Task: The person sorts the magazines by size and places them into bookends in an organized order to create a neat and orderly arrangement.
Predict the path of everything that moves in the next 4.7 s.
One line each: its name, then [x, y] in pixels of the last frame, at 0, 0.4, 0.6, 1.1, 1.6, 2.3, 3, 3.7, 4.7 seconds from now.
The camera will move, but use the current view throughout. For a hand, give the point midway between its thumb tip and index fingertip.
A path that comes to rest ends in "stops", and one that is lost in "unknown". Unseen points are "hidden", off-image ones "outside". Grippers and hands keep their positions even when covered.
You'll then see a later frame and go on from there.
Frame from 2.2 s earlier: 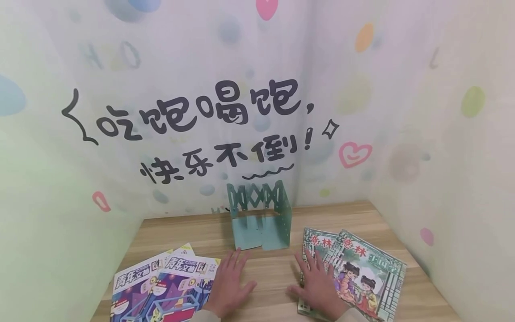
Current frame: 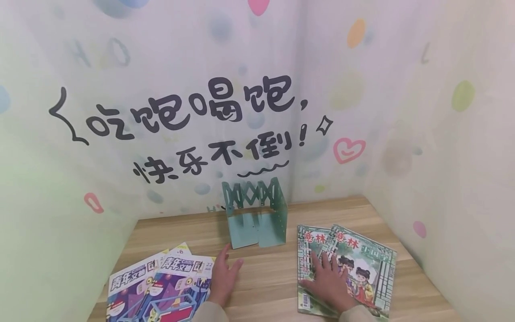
green illustrated magazine: [359, 269] [360, 269] [361, 270] [360, 270] [361, 268] [363, 267] [362, 263] [353, 258] [323, 247]
left hand: [235, 250] [233, 250] [234, 251] [233, 252] [232, 253] [229, 250] [229, 249] [227, 247] [227, 237]
right hand: [305, 265] [310, 265] [313, 266] [320, 264] [327, 261] [332, 258] [336, 255] [334, 253] [323, 255]

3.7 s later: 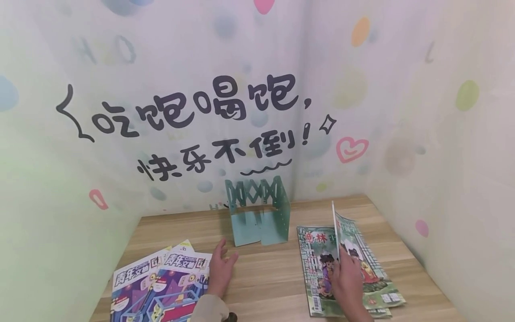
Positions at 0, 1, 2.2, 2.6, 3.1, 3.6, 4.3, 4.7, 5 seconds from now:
green illustrated magazine: [356, 256] [326, 245] [311, 245] [305, 245] [301, 243] [296, 240] [292, 233] [289, 230] [287, 226]
left hand: [230, 244] [230, 235] [230, 230] [230, 231] [232, 228] [232, 224] [232, 219] [230, 214] [230, 213]
right hand: [337, 251] [326, 253] [316, 258] [314, 261] [310, 261] [307, 260] [304, 251] [301, 248] [297, 244]

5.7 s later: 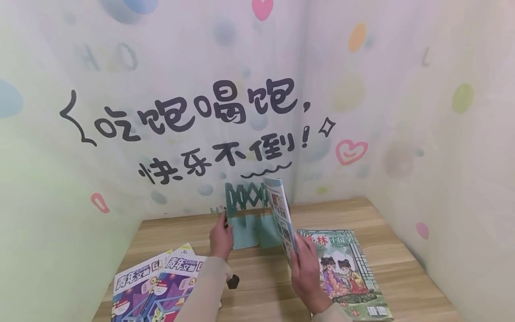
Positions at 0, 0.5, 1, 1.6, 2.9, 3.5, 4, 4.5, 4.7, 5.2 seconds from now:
green illustrated magazine: [281, 222] [281, 219] [280, 219] [279, 222] [283, 228] [283, 219] [284, 214] [279, 211] [276, 210] [272, 207]

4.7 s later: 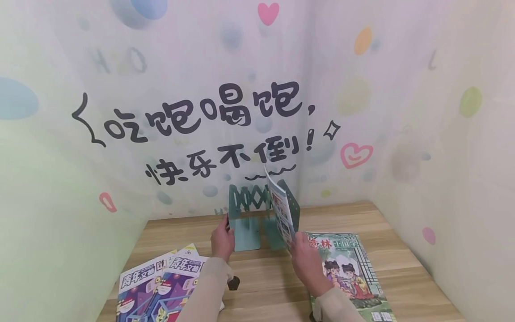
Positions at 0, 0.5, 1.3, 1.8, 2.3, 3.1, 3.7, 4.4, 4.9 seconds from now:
right hand: [293, 240] [288, 242] [286, 241] [287, 240] [284, 242] [279, 243] [281, 243] [288, 249] [291, 254]

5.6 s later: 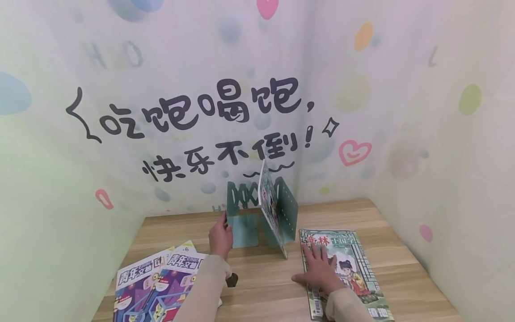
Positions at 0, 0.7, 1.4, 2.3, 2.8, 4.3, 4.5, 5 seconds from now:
green illustrated magazine: [341, 273] [341, 273] [343, 272] [349, 266] [353, 266] [348, 265] [345, 264] [338, 263]
right hand: [296, 259] [300, 261] [305, 262] [313, 254] [312, 249] [311, 246] stops

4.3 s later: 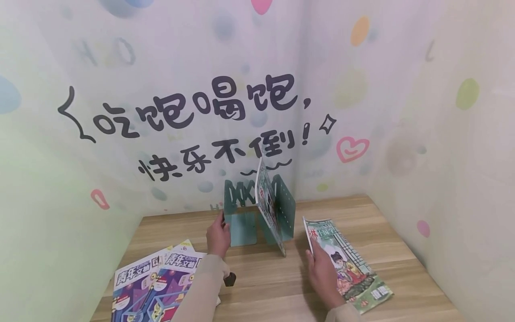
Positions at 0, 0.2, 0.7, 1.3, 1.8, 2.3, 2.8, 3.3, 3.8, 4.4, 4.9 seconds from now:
green illustrated magazine: [345, 263] [343, 262] [335, 261] [328, 261] [323, 259] [319, 256] [312, 249] [308, 247] [303, 244] [297, 244] [281, 242]
right hand: [309, 244] [309, 243] [306, 243] [303, 245] [300, 246] [300, 247] [299, 246] [296, 246] [291, 249] [286, 252] [281, 254]

